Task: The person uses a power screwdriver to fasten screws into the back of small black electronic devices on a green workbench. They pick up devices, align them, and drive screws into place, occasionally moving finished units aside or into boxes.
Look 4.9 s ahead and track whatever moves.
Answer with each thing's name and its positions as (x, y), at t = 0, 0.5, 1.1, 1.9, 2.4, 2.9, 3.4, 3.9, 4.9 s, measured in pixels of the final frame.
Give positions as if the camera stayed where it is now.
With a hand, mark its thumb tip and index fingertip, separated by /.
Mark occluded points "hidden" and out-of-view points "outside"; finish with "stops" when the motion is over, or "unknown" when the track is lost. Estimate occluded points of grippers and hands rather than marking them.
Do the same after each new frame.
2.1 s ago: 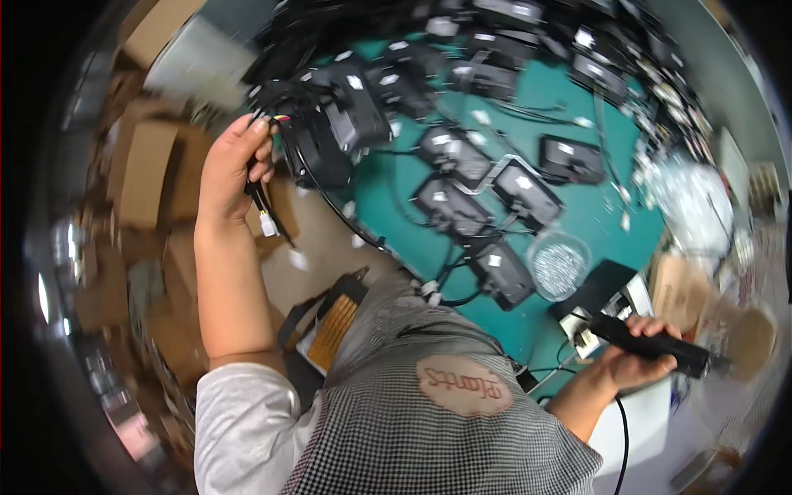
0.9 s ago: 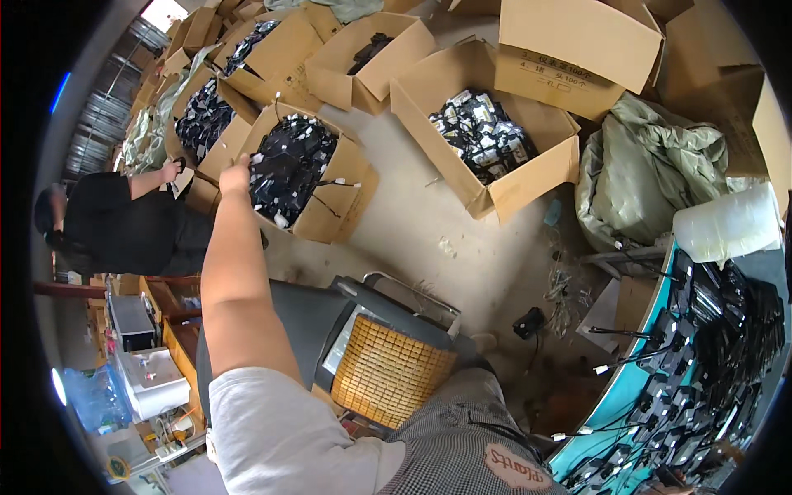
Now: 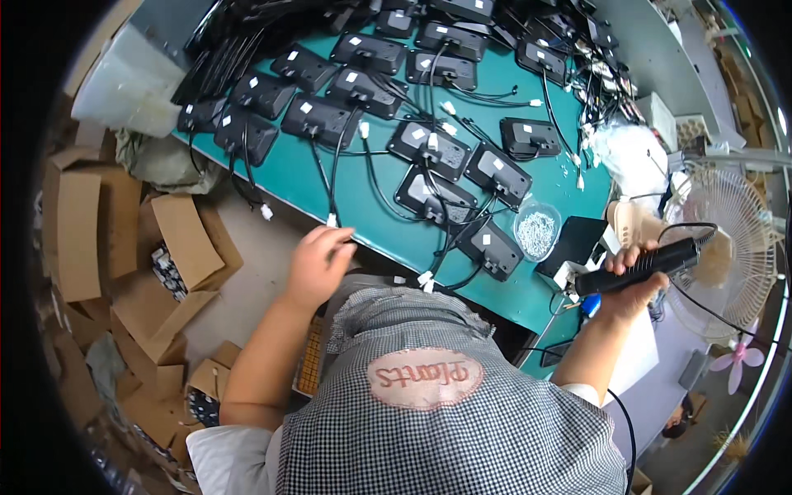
black power screwdriver: (637, 267) (636, 282) (636, 275) (629, 273) (627, 276) (624, 284) (623, 284) (619, 291) (636, 285)
black device with cables: (429, 148) (428, 142) (415, 107) (432, 174) (430, 138) (427, 155) (439, 144) (423, 168) (370, 105)
black device with cables: (436, 198) (436, 198) (436, 198) (436, 198) (464, 140) (470, 146) (475, 135) (442, 149) (388, 121)
black device with cables: (497, 173) (497, 173) (497, 173) (497, 173) (497, 173) (497, 173) (481, 182) (471, 191) (456, 149)
left hand: (348, 247)/(347, 231) (431, 171)/(401, 159) (385, 141)/(389, 148) (401, 205)/(392, 199) (448, 177)/(443, 170) (466, 202)/(449, 202) (456, 171)/(452, 181) (423, 186)/(438, 191) (359, 141)/(368, 161)
right hand: (665, 283)/(648, 242) (650, 287)/(644, 264) (651, 278)/(642, 255) (643, 276)/(634, 254) (641, 278)/(632, 257) (640, 287)/(630, 267) (639, 287)/(630, 264) (631, 294)/(621, 272) (648, 290)/(637, 268)

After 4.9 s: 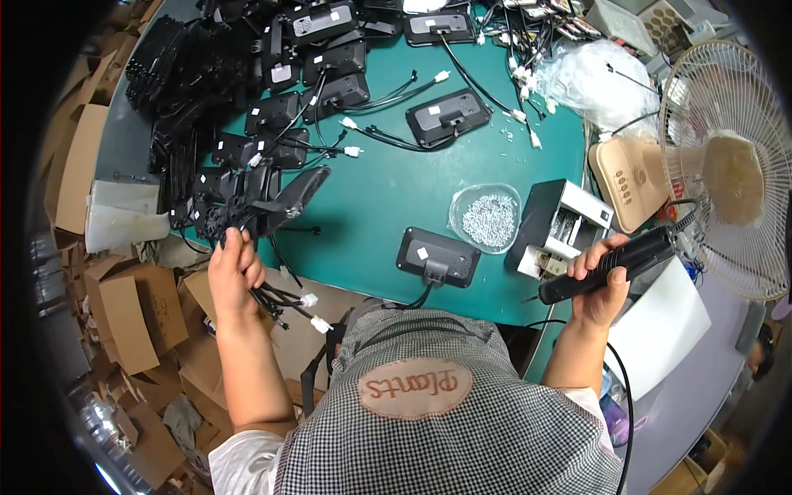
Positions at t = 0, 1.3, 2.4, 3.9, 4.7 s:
black power screwdriver: (608, 266) (490, 158) (463, 153) stops
black device with cables: (217, 204) (178, 263) (422, 165) (433, 183) (428, 193)
black device with cables: (254, 196) (180, 247) (481, 183) hidden hidden
black device with cables: (297, 198) (205, 247) hidden hidden hidden
black device with cables: (334, 95) (334, 95) (338, 92) (508, 200) (503, 198)
black device with cables: (334, 61) (334, 61) (334, 61) (338, 103) (299, 56)
left hand: (229, 228)/(245, 236) (196, 275)/(198, 279) (338, 83)/(324, 83) (379, 134)/(368, 117) (306, 71)/(311, 89)
right hand: (621, 275)/(612, 238) (484, 148)/(517, 142) (445, 208)/(422, 217) (471, 210)/(448, 217) (465, 220)/(444, 225)

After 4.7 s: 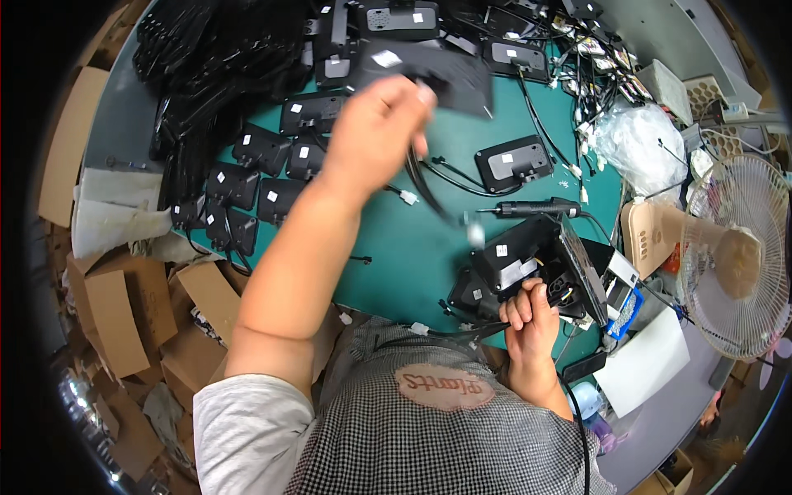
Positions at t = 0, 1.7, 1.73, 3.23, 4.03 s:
black device with cables: (312, 160) (443, 243) (466, 259) (522, 281) (496, 316)
black device with cables: (316, 114) (316, 114) (316, 114) (398, 234) (424, 263)
left hand: (430, 102)/(429, 127) (423, 296)/(414, 288) (452, 307)/(443, 298) (460, 316)/(442, 286) (438, 368)/(420, 316)
right hand: (547, 286)/(527, 287) (481, 313)/(460, 280) (481, 329)/(455, 279) (489, 292)/(468, 275) (453, 308)/(432, 291)

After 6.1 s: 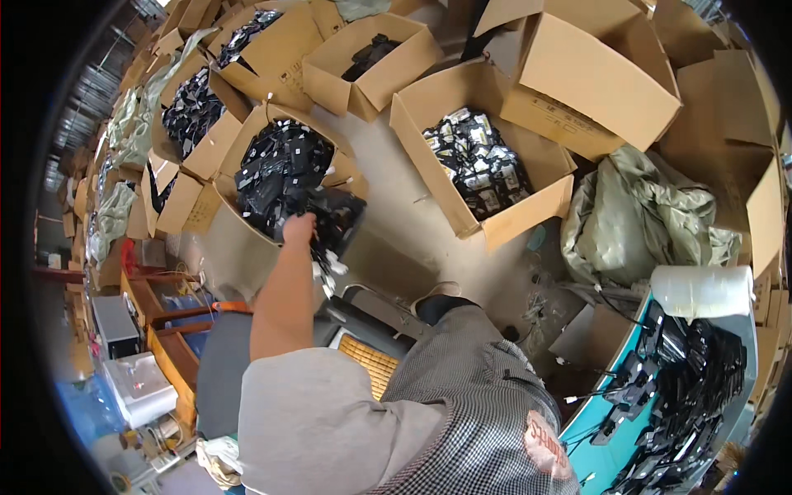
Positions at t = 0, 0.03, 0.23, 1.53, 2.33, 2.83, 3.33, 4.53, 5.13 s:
black device with cables: (316, 210) (313, 205) (299, 166) hidden hidden hidden hidden hidden hidden
left hand: (317, 220)/(315, 224) (308, 211)/(307, 215) (255, 165)/(248, 172) (563, 381)/(566, 376) outside (507, 494)/outside (518, 483)/(526, 494) (522, 489)/outside outside
right hand: (647, 489)/(651, 480) (649, 485)/(653, 476) (652, 466)/(655, 458) outside outside outside outside outside outside

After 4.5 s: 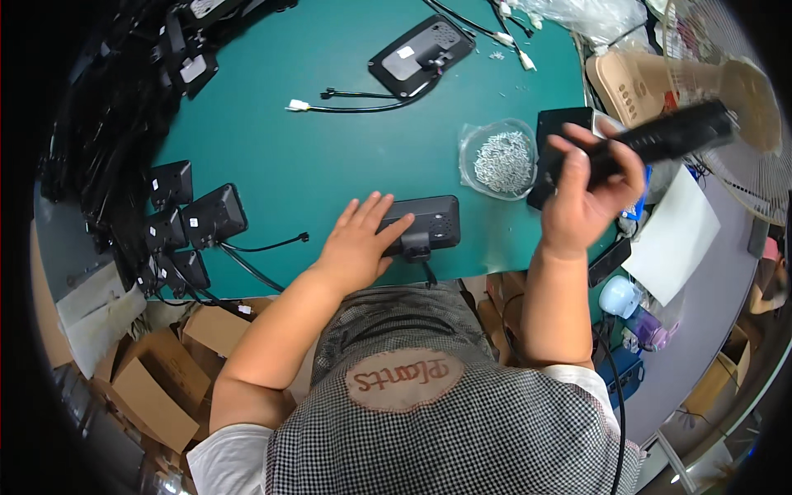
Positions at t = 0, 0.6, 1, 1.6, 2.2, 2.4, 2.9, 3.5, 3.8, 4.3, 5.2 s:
black power screwdriver: (643, 146) (655, 219) (654, 211) (623, 230) (572, 249) (572, 255) (565, 250) (535, 236) (519, 232) (513, 235) (544, 247)
left hand: (389, 257)/(408, 218) (501, 172)/(509, 158) (517, 146)/(514, 150) (476, 218)/(479, 218) (455, 248)/(451, 252) (450, 258)/(453, 274) (462, 279)/(452, 276) (426, 223)/(427, 214) (426, 222)/(427, 215) (425, 222)/(426, 219) (402, 215)/(444, 215)
right hand: (574, 151)/(623, 143) (656, 227)/(670, 190) (665, 227)/(666, 185) (671, 274)/(662, 195) (629, 295)/(605, 209) (628, 293)/(602, 214) (612, 280)/(585, 216) (539, 290)/(548, 201) (508, 277)/(524, 198) (493, 277)/(502, 196) (593, 297)/(564, 207)

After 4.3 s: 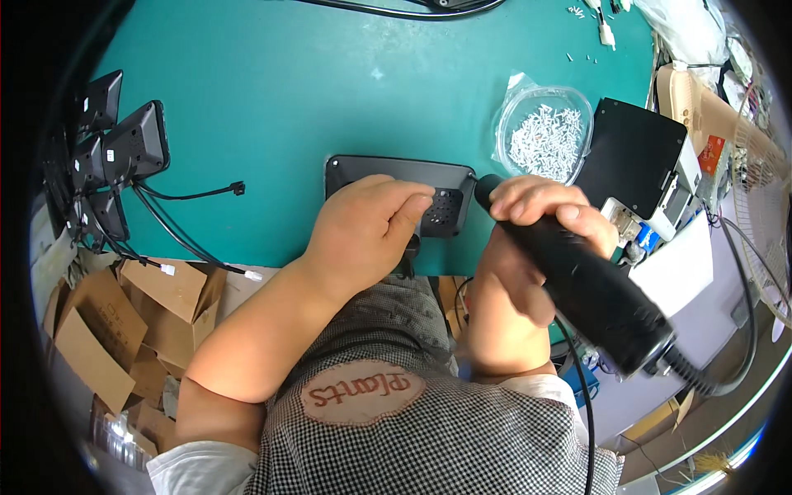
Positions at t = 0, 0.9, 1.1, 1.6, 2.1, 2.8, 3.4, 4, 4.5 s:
black power screwdriver: (575, 272) (609, 305) (602, 299) (619, 307) (625, 316) (593, 339) (525, 336) (593, 320) (556, 299)
left hand: (422, 199)/(423, 193) (395, 187)/(458, 197) (413, 204)/(454, 209) (417, 216)/(428, 220) (437, 232)/(436, 246) (435, 227)/(435, 213) (418, 198)/(418, 197) (310, 158)/(404, 170) (325, 214)/(375, 212)
right hand: (533, 335)/(584, 210) (645, 384)/(680, 272) (631, 373)/(657, 258) (658, 375)/(685, 278) (662, 386)/(690, 291) (603, 413)/(635, 313) (490, 385)/(539, 300) (642, 405)/(674, 285) (630, 397)/(643, 242)

